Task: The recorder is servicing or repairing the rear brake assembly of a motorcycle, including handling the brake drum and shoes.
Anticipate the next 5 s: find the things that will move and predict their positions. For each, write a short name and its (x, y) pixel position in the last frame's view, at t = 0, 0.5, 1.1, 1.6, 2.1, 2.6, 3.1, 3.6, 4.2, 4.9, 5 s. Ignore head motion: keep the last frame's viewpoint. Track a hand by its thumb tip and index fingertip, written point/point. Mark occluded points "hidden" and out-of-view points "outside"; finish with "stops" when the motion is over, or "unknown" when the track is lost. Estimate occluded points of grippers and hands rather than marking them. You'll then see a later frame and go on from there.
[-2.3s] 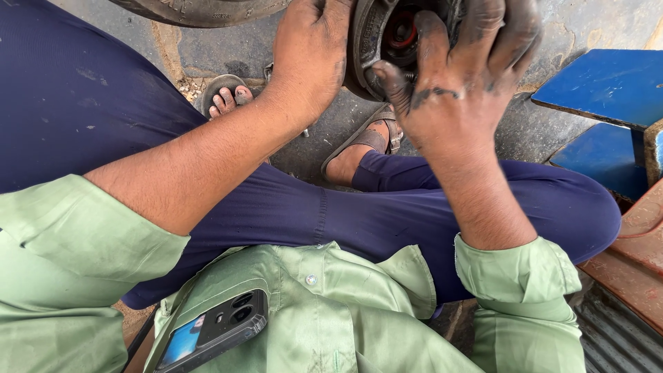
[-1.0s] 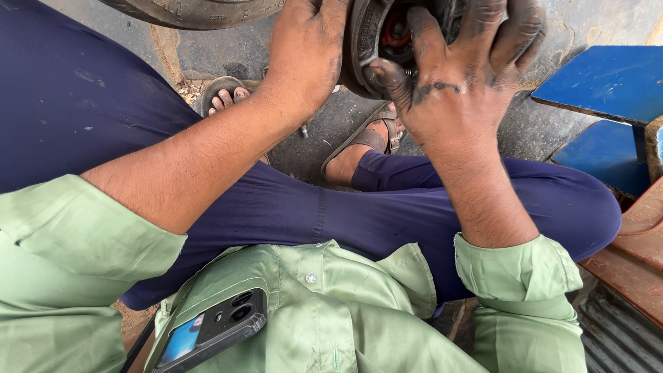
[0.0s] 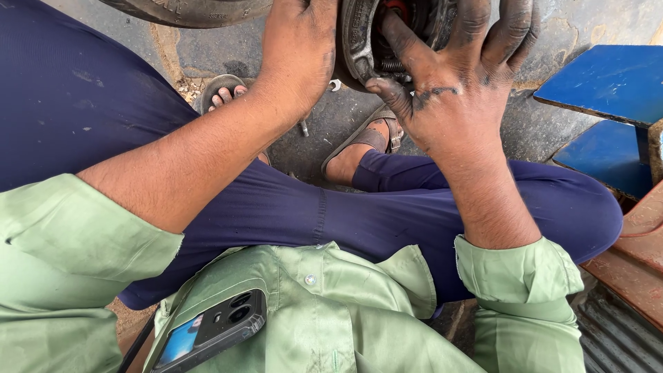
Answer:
left hand: outside/(336, 10) outside/(345, 13) outside/(334, 3) outside/(333, 12) outside/(337, 5) outside/(342, 18) outside/(346, 23) outside/(340, 18) outside/(343, 15) outside/(340, 10) outside/(339, 10)
right hand: (377, 90)/(392, 32) (371, 76)/(422, 20) (366, 82)/(382, 36) (366, 76)/(401, 2) (371, 78)/(401, 31) (384, 96)/(389, 48) (381, 92)/(391, 52) (377, 86)/(390, 36) (372, 67)/(414, 17) (371, 76)/(409, 27) (370, 77)/(407, 28)

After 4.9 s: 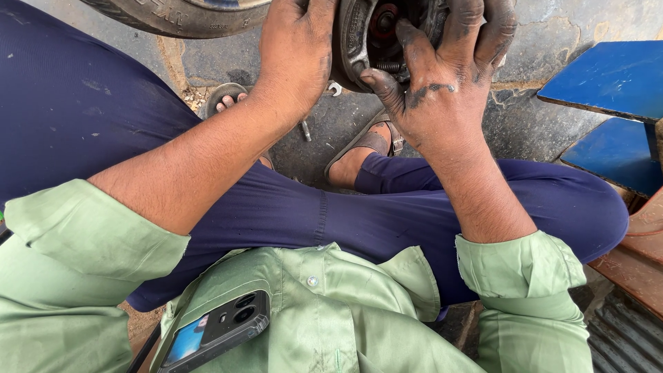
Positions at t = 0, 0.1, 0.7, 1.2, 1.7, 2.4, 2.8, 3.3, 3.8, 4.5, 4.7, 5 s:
round drum brake plate with shoes: (388, 23) (389, 23) (389, 22) (392, 22) (391, 23) (390, 21) (390, 21) (394, 21) (413, 40) (414, 46) (413, 45) (409, 41)
left hand: outside/(336, 15) outside/(335, 15) outside/(339, 17) outside/(341, 22) outside/(337, 18) outside/(333, 20) outside/(331, 17) outside/(341, 16) outside/(350, 15) (338, 2)/(369, 21) (335, 2)/(361, 17) outside/(371, 21)
right hand: (368, 79)/(405, 29) (367, 79)/(402, 30) (371, 80)/(398, 42) (365, 78)/(381, 28) (369, 68)/(398, 15) (369, 76)/(403, 22) (369, 78)/(402, 20) (370, 79)/(408, 34) (488, 23)/outside (523, 9)/outside (513, 4)/outside (504, 5)/outside

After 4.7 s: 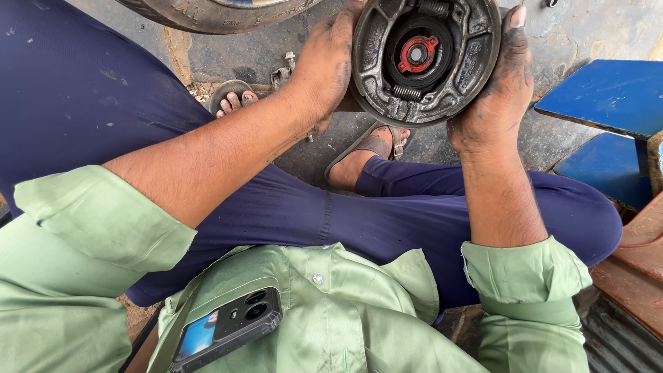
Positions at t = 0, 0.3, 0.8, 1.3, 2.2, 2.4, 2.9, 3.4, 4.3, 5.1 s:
round drum brake plate with shoes: (423, 53) (420, 49) (411, 39) (414, 39) (415, 41) (415, 41) (413, 42) (412, 35) (431, 33) outside
left hand: (348, 7)/(370, 22) (354, 0)/(382, 27) outside/(369, 25) outside/(365, 22) outside/(370, 26) outside/(370, 28) outside/(369, 26) outside/(367, 24) (391, 19)/(371, 47) outside
right hand: (524, 20)/(471, 10) (514, 20)/(468, 7) (478, 29)/(510, 8) (480, 78)/outside (457, 56)/outside (448, 52)/(456, 23) (508, 29)/outside (423, 61)/outside (394, 77)/(485, 6) (387, 83)/(391, 79)

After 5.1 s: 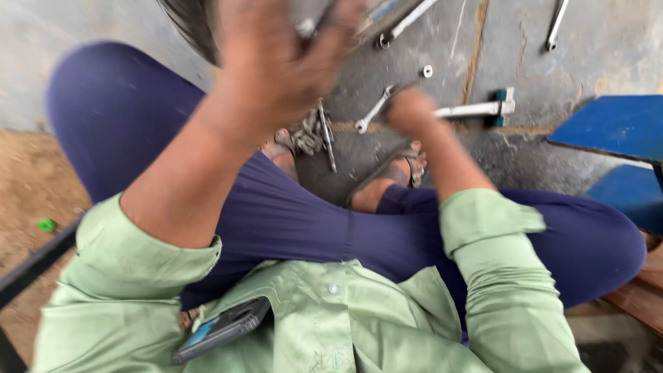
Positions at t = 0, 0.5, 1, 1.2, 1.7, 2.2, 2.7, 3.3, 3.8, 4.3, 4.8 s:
round drum brake plate with shoes: (462, 0) outside stops
dirty grey rag: (308, 135) (299, 149) outside outside outside outside outside outside outside outside outside
motorcycle wheel with tyre: (347, 16) (347, 16) outside outside outside outside outside outside outside outside outside
left hand: (329, 16)/outside outside outside outside outside outside outside outside outside outside outside
right hand: (396, 111)/(400, 107) (311, 150)/(306, 138) (388, 5)/outside outside outside (362, 2)/outside outside outside outside outside outside

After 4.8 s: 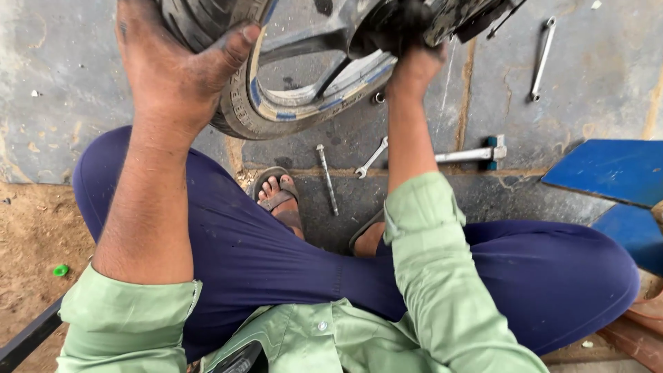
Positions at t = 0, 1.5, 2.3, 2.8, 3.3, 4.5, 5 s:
dirty grey rag: (402, 25) (377, 54) (394, 45) (413, 26) (412, 30) hidden hidden
motorcycle wheel with tyre: (329, 33) (331, 30) (324, 29) (330, 31) (352, 44) stops
left hand: (260, 52)/outside (254, 44)/outside (258, 53)/outside (254, 49)/outside (277, 58)/outside (252, 65)/outside (230, 88)/outside
right hand: (416, 26)/(424, 11) (357, 76)/(362, 70) (372, 57)/(370, 39) (389, 22)/(405, 18) (392, 23)/(401, 14) unknown

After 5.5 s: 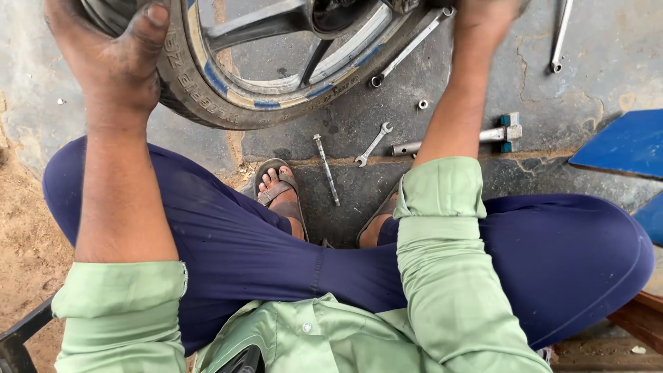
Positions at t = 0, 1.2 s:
motorcycle wheel with tyre: (290, 21) (259, 20)
left hand: (162, 31)/outside outside
right hand: (456, 6)/(458, 8) (420, 67)/(418, 57)

